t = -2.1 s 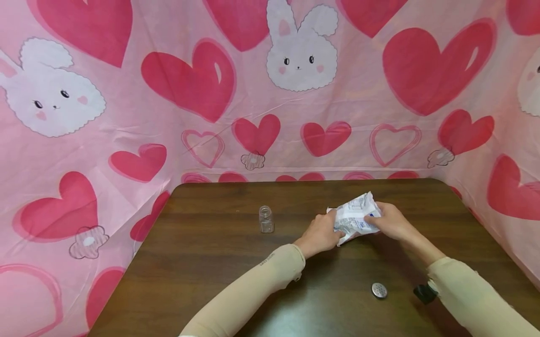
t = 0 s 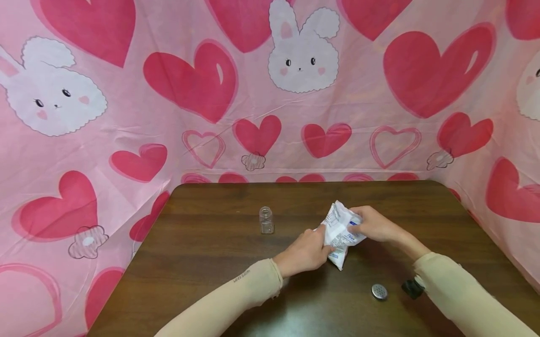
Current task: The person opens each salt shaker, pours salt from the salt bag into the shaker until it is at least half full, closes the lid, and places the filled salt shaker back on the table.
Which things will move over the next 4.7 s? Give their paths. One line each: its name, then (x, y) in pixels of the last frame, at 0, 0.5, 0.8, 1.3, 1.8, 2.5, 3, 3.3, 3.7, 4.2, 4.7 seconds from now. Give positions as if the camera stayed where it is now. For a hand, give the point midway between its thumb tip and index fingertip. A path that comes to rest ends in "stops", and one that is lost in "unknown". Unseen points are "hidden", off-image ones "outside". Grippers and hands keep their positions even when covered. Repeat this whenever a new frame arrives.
white plastic salt bag with blue print: (341, 233) (335, 234) (336, 235) (337, 234) (338, 234) (337, 235) (336, 235) (336, 234) (337, 230) (340, 222) (341, 217)
left hand: (332, 241) (344, 209) (346, 210) (343, 210) (344, 210) (341, 210) (338, 211) (336, 211) (336, 208) (341, 201) (342, 195)
right hand: (346, 226) (344, 223) (346, 221) (354, 234) (353, 251) (344, 255) (342, 257) (343, 258) (347, 260) (348, 253) (349, 246)

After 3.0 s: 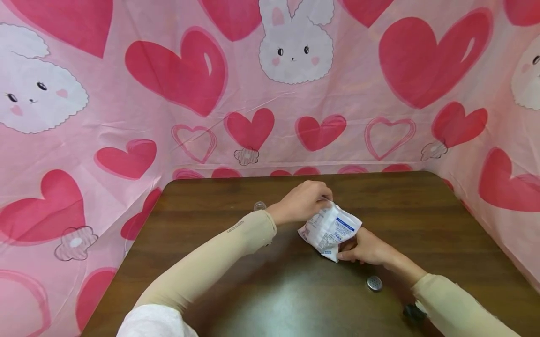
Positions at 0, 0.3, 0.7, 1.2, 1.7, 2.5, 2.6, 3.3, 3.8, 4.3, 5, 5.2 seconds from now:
white plastic salt bag with blue print: (332, 230) (332, 229) (333, 225) (336, 217) (336, 212) (340, 190) (341, 189) (341, 186) (341, 184) (340, 188) (334, 184) (329, 184)
left hand: (333, 206) (332, 206) (332, 203) (336, 196) (337, 190) (341, 168) (343, 167) (339, 162) (339, 160) (342, 165) (329, 161) (322, 162)
right hand: (337, 251) (339, 253) (343, 254) (344, 248) (345, 241) (324, 228) (321, 226) (320, 218) (320, 217) (313, 216) (317, 201) (315, 202)

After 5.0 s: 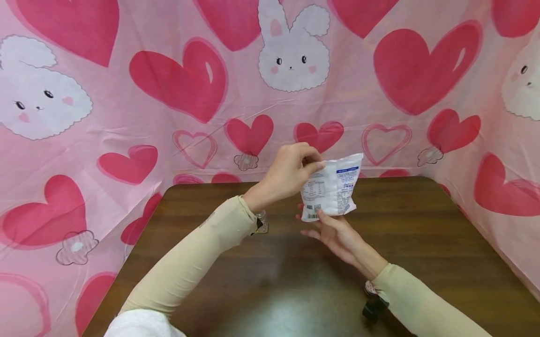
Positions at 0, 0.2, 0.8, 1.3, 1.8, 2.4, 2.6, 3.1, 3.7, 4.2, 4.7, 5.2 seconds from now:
white plastic salt bag with blue print: (331, 188) (326, 188) (316, 189) (312, 189) (311, 188) (305, 188) (303, 187) (298, 186) (292, 187) (288, 187) (286, 189) (284, 191)
left hand: (325, 165) (319, 166) (305, 171) (298, 170) (293, 173) (281, 177) (279, 176) (272, 179) (265, 184) (261, 188) (258, 192) (257, 195)
right hand: (314, 205) (313, 206) (306, 210) (303, 209) (303, 208) (301, 208) (300, 207) (297, 206) (294, 204) stops

